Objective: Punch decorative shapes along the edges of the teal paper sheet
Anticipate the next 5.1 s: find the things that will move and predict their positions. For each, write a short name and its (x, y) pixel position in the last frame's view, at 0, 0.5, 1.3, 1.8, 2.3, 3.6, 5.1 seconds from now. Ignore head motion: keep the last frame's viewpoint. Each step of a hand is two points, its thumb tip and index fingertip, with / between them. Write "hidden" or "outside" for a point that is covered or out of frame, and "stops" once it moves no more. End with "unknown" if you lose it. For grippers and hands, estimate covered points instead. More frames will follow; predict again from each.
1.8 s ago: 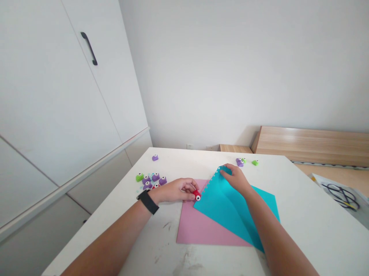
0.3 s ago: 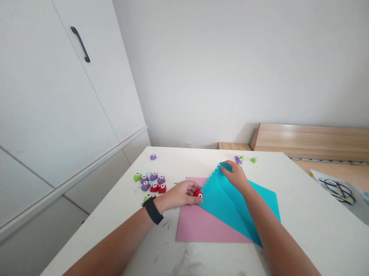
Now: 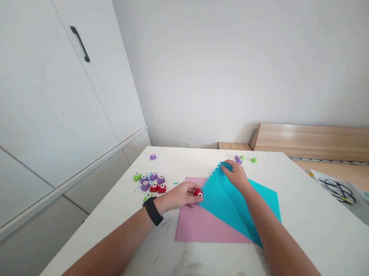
red craft punch: (198, 193) (198, 191) (199, 192) (198, 190) (199, 191) hidden (173, 176)
left hand: (204, 199)/(204, 195) (204, 198)/(204, 194) (204, 198)/(204, 194) (206, 197)/(204, 194) (207, 198)/(203, 194) (170, 163)/(168, 167) (204, 200)/(200, 196)

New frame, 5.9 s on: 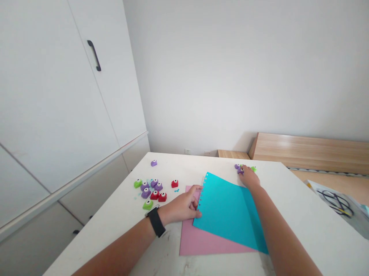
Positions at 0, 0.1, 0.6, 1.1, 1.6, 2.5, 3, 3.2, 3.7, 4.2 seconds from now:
teal paper sheet: (232, 209) (232, 209) (236, 211) (242, 213) (244, 212) (240, 209) (240, 205) (240, 203) (240, 202) (239, 200)
purple craft punch: (241, 171) (242, 171) (203, 196) (197, 198) (198, 197) (198, 200) (196, 192) (197, 193) (196, 198) (196, 200)
left hand: (201, 217)/(204, 190) (202, 216)/(204, 189) (202, 194)/(203, 193) (198, 183)/(205, 195) (205, 203)/(207, 201) (206, 206)/(207, 201) (204, 202)/(204, 191) (203, 202)/(203, 191) (201, 209)/(202, 197) (200, 211)/(202, 200)
right hand: (242, 173)/(241, 169) (242, 173)/(242, 170) (206, 201)/(203, 192) (199, 204)/(198, 196) (200, 207)/(198, 192) (227, 175)/(225, 176) (234, 172)/(233, 171) (236, 171)/(234, 170) (238, 170)/(235, 169) (239, 169)/(236, 169)

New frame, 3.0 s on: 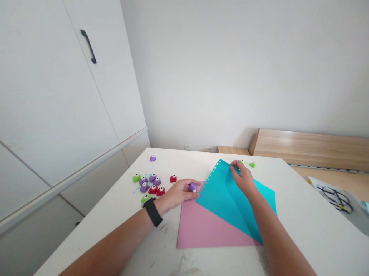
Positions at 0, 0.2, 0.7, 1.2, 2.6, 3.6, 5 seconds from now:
purple craft punch: (193, 187) (195, 188) (194, 192) (193, 195) (195, 195) (197, 197) (198, 197)
left hand: (201, 196)/(202, 185) (200, 197)/(201, 186) (198, 203)/(200, 192) (197, 205)/(200, 194) (198, 204)/(199, 195) (202, 208)/(203, 198) (202, 208)/(205, 197)

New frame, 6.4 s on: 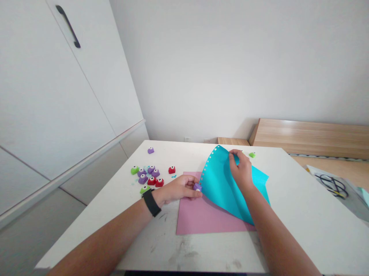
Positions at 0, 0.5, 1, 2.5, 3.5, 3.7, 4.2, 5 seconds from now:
teal paper sheet: (235, 184) (235, 183) (235, 184) (240, 188) (229, 194) (226, 196) (220, 200) (224, 207)
purple craft punch: (197, 187) (198, 186) (198, 185) (161, 158) (164, 163) (164, 164) stops
left hand: (202, 196)/(204, 188) (203, 193)/(203, 188) (204, 191)/(204, 186) (163, 151)/(164, 160) (171, 162)/(170, 163) (171, 164)/(169, 165) (189, 176)/(188, 162) (192, 193)/(194, 180)
right hand: (232, 155)/(229, 153) (231, 156)/(228, 153) (229, 156)/(226, 154) (236, 157)/(235, 154) (221, 163)/(219, 163) (214, 167)/(211, 167) (207, 170)/(203, 171) (231, 175)/(233, 177)

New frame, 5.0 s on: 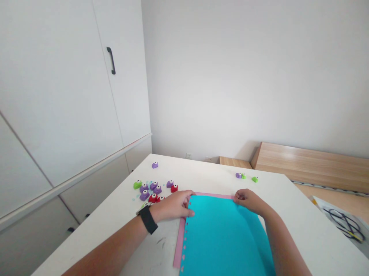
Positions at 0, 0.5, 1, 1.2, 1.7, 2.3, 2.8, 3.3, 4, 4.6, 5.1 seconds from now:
teal paper sheet: (227, 236) (227, 235) (220, 229) (221, 229) (222, 230) (219, 234) stops
purple craft punch: (239, 176) (239, 176) (236, 175) (235, 175) (230, 172) (198, 188) (197, 187) (196, 188) (198, 191) (198, 194) (197, 194)
left hand: (195, 216)/(198, 201) (197, 224)/(199, 200) (193, 203)/(193, 200) (193, 204)/(193, 201) (195, 202)/(193, 201) (196, 194)/(194, 199) (195, 192)/(195, 197) (195, 192)/(194, 196) (198, 197)/(196, 192) (196, 194)/(195, 196) (196, 194)/(196, 194)
right hand: (235, 200)/(236, 203) (245, 175)/(244, 174) (239, 174)/(238, 173) (238, 175)/(238, 174) (224, 173)/(227, 178) (200, 194)/(200, 187) (200, 192)/(199, 184) (198, 195)/(197, 187) (198, 195)/(198, 190) (200, 202)/(198, 194) (198, 203)/(198, 197)

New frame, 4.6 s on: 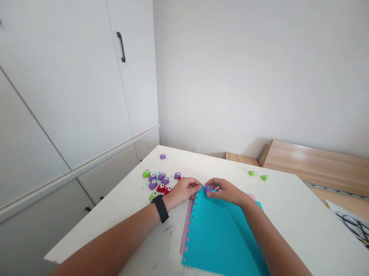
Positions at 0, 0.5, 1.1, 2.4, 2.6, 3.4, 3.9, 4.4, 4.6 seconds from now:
teal paper sheet: (226, 228) (226, 228) (226, 228) (227, 230) (228, 229) (229, 224) (220, 199) (206, 206) (192, 204)
purple craft punch: (208, 189) (207, 188) (206, 187) (206, 187) (207, 186) (209, 182) (230, 160) (251, 158) (267, 179)
left hand: (204, 187)/(203, 189) (205, 187)/(204, 188) (204, 186)/(203, 187) (203, 185)/(202, 186) (204, 189)/(202, 186) (205, 197)/(205, 185) (200, 178)/(198, 170) (197, 160)/(191, 159) (210, 164)/(208, 160)
right hand: (208, 196)/(206, 188) (207, 197)/(206, 190) (206, 195)/(205, 190) (206, 195)/(202, 188) (205, 193)/(203, 187) (208, 189)/(207, 183) (228, 162)/(226, 158) (251, 162)/(247, 155) (269, 184)/(265, 175)

